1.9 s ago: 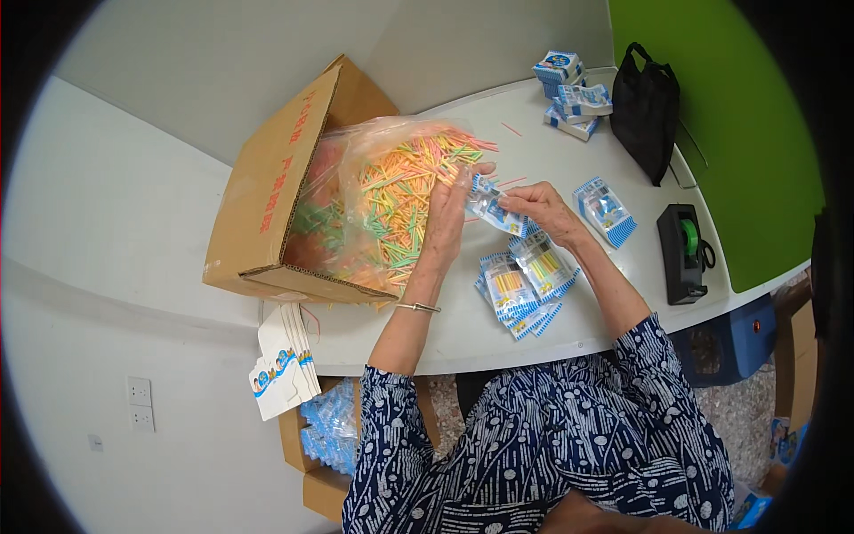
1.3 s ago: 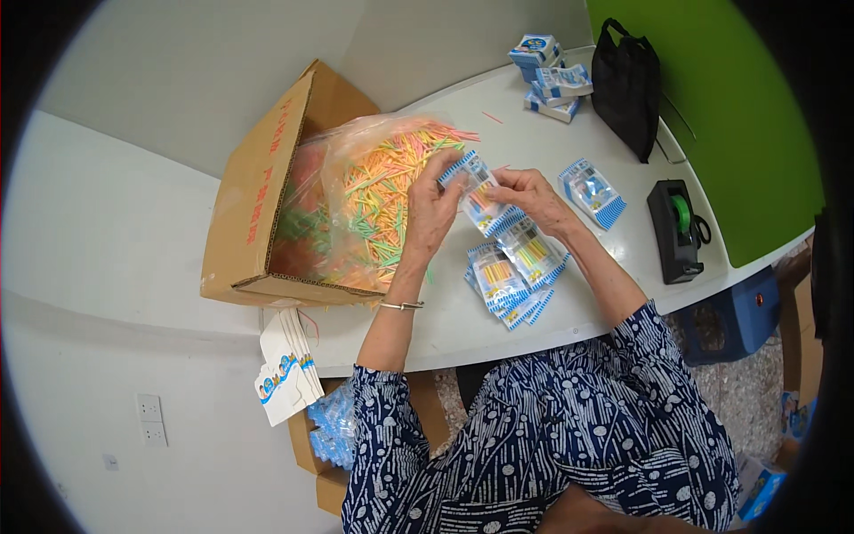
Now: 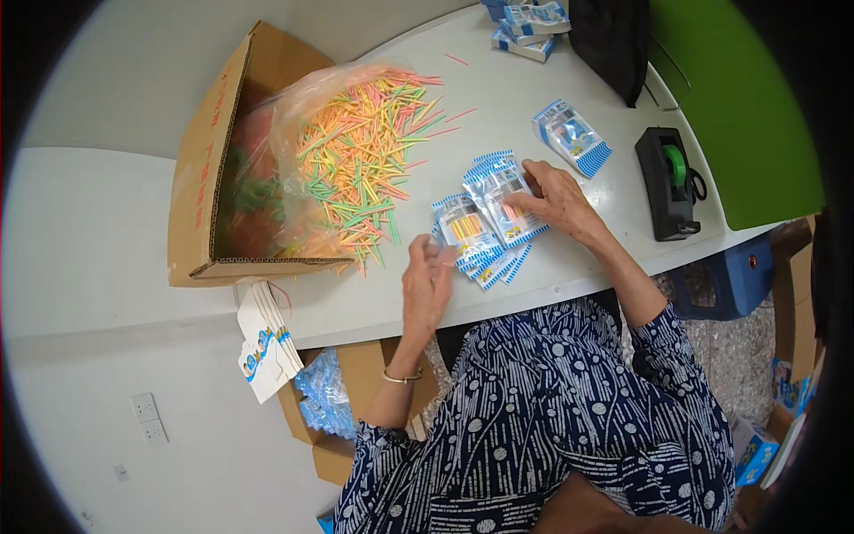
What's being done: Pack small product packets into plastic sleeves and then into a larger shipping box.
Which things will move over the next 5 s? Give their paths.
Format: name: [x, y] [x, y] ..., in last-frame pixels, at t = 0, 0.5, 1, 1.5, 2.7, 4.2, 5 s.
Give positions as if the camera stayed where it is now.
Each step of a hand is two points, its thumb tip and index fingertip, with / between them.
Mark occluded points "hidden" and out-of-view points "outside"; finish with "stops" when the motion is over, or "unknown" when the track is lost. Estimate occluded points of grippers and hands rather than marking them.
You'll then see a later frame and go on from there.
blue-edged clear plastic sleeve: [507, 200] [505, 208] [514, 208] [538, 212] [556, 193] [544, 170] [515, 180]
stack of filled blue-edged sleeves: [480, 236] [481, 225] [487, 221] [509, 221] [523, 209] [504, 182] [508, 165]
left hand: [451, 250]/[433, 236] [471, 230]/[449, 212] [494, 233]/[476, 205] [505, 249]/[480, 222] [521, 225]/[510, 199] [457, 177]/[442, 168] [475, 156]/[470, 132]
right hand: [507, 203]/[525, 174] [503, 210]/[510, 170] [515, 205]/[510, 168] [536, 208]/[525, 170] [557, 184]/[545, 155] [543, 160]/[535, 152] [516, 180]/[525, 140]

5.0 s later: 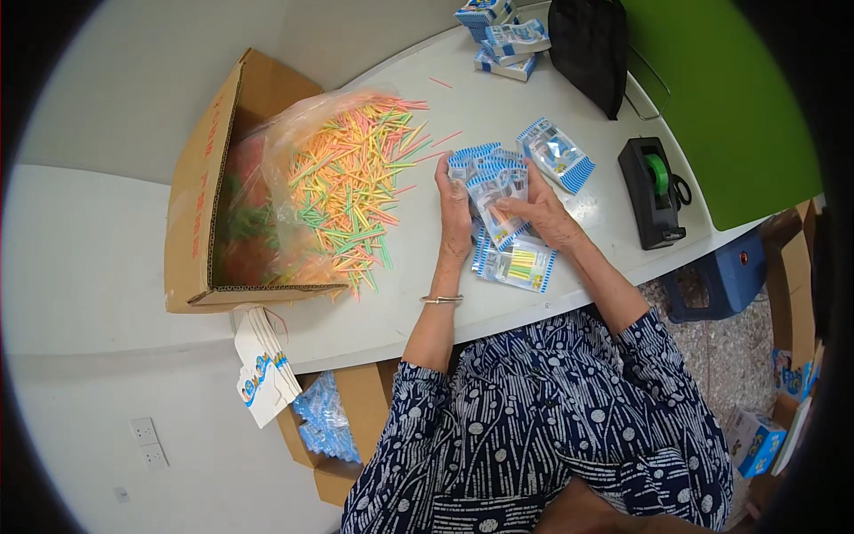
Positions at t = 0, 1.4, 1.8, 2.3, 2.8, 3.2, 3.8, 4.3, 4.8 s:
stack of filled blue-edged sleeves: [487, 187] [489, 185] [486, 183] [481, 190] [487, 198] [483, 205] [476, 217] [474, 220] [464, 221]
left hand: [459, 179]/[453, 155] [499, 271]/[481, 262] [481, 248]/[474, 245] [467, 267]/[462, 260] [455, 208]/[449, 205] [456, 206]/[454, 199] [494, 245]/[436, 177] [504, 245]/[437, 184] [505, 253]/[445, 195]
right hand: [500, 201]/[508, 160] [493, 191]/[504, 157] [491, 192]/[500, 162] [487, 196]/[497, 164] [488, 201]/[493, 165] [492, 207]/[494, 167] [492, 245]/[496, 170] [499, 261]/[500, 169] [494, 262]/[490, 188]

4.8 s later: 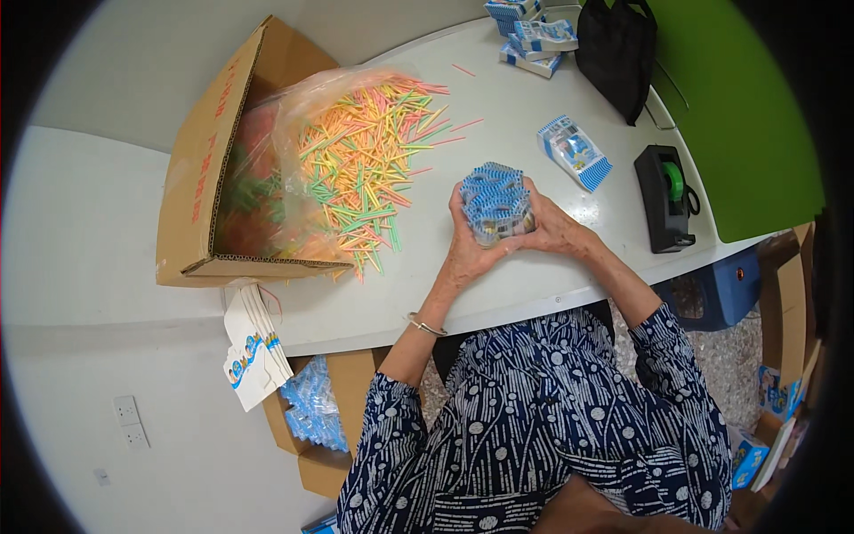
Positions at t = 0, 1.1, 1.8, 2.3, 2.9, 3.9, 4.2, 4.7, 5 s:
stack of filled blue-edged sleeves: [495, 203] [541, 193] [295, 456] [327, 440] [326, 435] [317, 440] stops
blue-edged clear plastic sleeve: hidden hidden hidden hidden [570, 154] [568, 133] [568, 134] [511, 207] [506, 231]
left hand: [520, 243]/[463, 179] [551, 244]/[523, 191] [300, 446]/[281, 448] [322, 443]/[312, 444] [329, 439]/[306, 439] [453, 318]/[445, 301] [509, 257]/[503, 236] [496, 202]/[495, 198] [486, 221]/[486, 214]
right hand: [507, 252]/[508, 177] [522, 234]/[517, 174] [539, 224]/[525, 155] [544, 212]/[532, 151] [550, 196]/[539, 147] [578, 137]/[591, 121] [581, 136]/[585, 131] [528, 212]/[530, 185] [512, 229]/[515, 225]

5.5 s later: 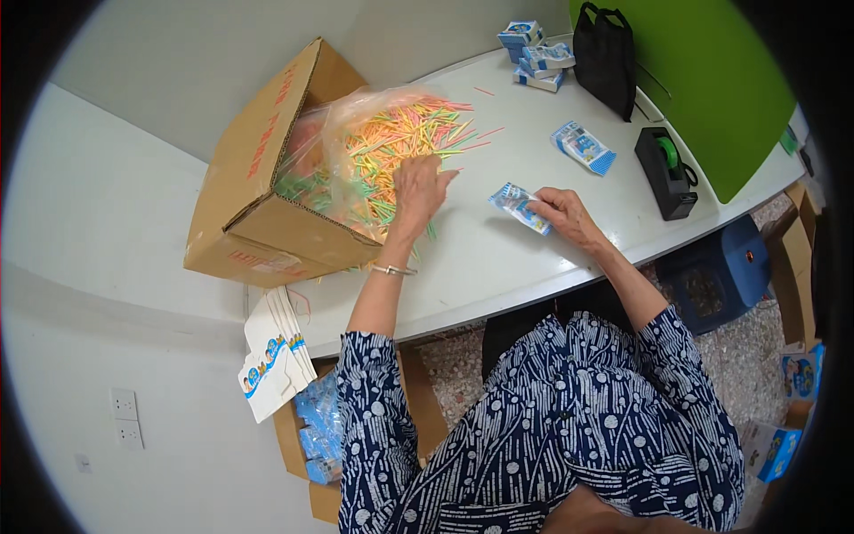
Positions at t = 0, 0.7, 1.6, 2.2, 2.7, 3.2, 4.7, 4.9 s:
blue-edged clear plastic sleeve: [522, 208] [520, 220] [525, 228] [473, 92] [420, 117] [449, 134] [476, 157] [476, 154]
handful of colorful candy sticks: hidden hidden [410, 120] [413, 130] [445, 168] [403, 141] [474, 162] [479, 164]
left hand: [455, 174]/[442, 167] [400, 137]/[400, 138] [423, 122]/[415, 127] [423, 129]/[428, 132] [448, 144]/[456, 147] [407, 130]/[418, 134] [462, 142]/[456, 127] [467, 143]/[461, 128]
right hand: [534, 207]/[539, 215] [533, 213]/[537, 220] [536, 222]/[537, 223] [481, 98]/[478, 110] [425, 121]/[421, 128] [460, 135]/[460, 141] [483, 158]/[472, 160] [484, 165]/[474, 167]

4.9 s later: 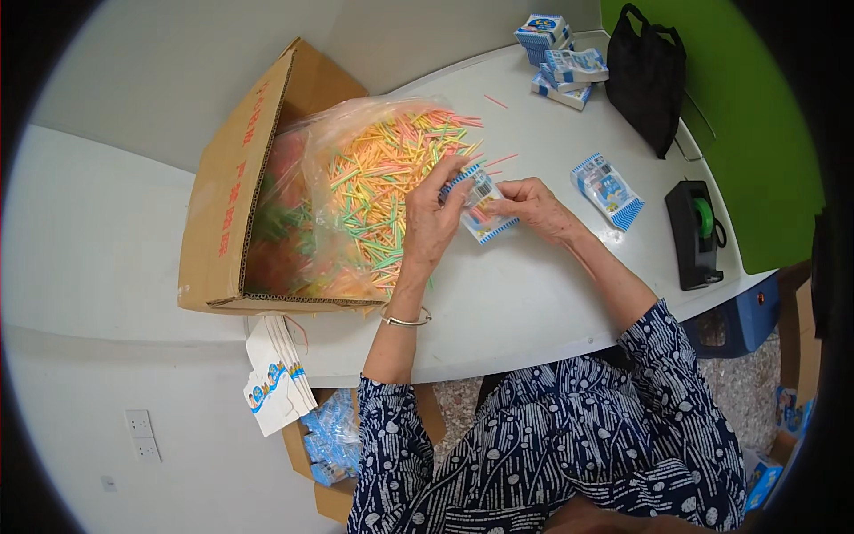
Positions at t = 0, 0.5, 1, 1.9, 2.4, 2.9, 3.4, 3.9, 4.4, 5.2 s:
blue-edged clear plastic sleeve: [479, 203] [501, 221] [521, 264] stops
blue-edged clear plastic sleeve: [606, 191] [606, 191] [602, 189] [599, 185] [602, 163] [481, 212] [479, 215] [482, 221] [485, 216] [489, 228]
handful of colorful candy sticks: [482, 211] [502, 230] [522, 264] stops
handful of colorful candy sticks: hidden hidden hidden hidden [391, 177] [408, 191] [413, 181] [414, 184] stops
left hand: [469, 186]/[463, 164] [499, 205]/[496, 180] [465, 237]/[461, 204] [424, 207]/[419, 188] [411, 181]/[405, 177] [399, 173]/[411, 175] [421, 171]/[441, 173] [423, 178]/[442, 175] stops
right hand: [488, 210]/[477, 206] [500, 225]/[499, 233] [597, 188]/[607, 170] [606, 179]/[613, 167] [611, 163]/[616, 158] [491, 205]/[487, 206] [486, 208]/[489, 219] [482, 215]/[493, 225] [492, 209]/[504, 217] [492, 212]/[501, 227]

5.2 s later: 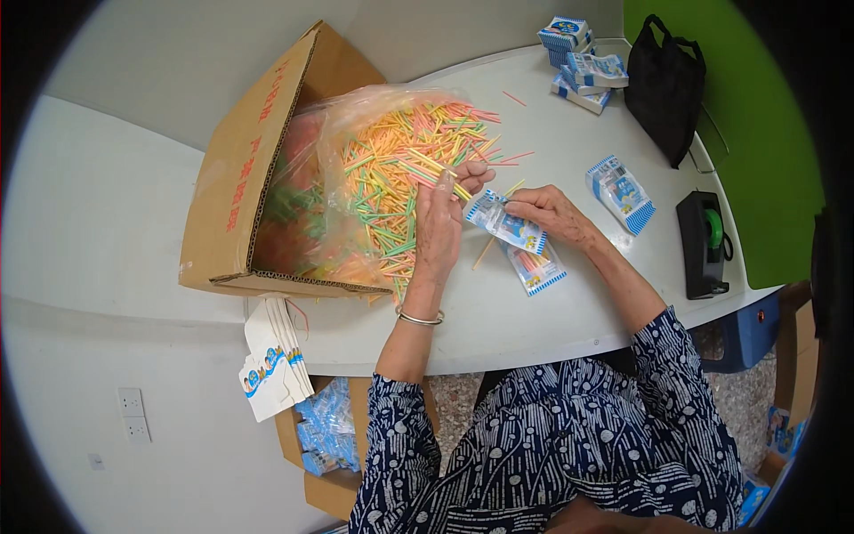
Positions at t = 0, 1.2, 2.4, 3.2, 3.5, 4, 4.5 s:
blue-edged clear plastic sleeve: [506, 222] [470, 196] [515, 188] [502, 211] [498, 222] [498, 227] [506, 223]
handful of colorful candy sticks: [438, 176] [439, 176] [519, 196] [505, 220] [502, 229] [502, 235] [509, 233]
few green candy sticks: hidden hidden hidden [405, 212] [427, 178] [478, 207] [507, 228]
left hand: [446, 169]/[466, 165] [456, 188]/[444, 161] [450, 256]/[454, 242] [412, 230]/[411, 212] [435, 182]/[414, 149] [475, 197]/[478, 186] [498, 208]/[495, 182]
right hand: [509, 206]/[516, 222] [474, 184]/[476, 194] [520, 195]/[512, 197] [509, 216]/[507, 228] [506, 225]/[508, 238] [504, 233]/[498, 240] [509, 230]/[505, 232]

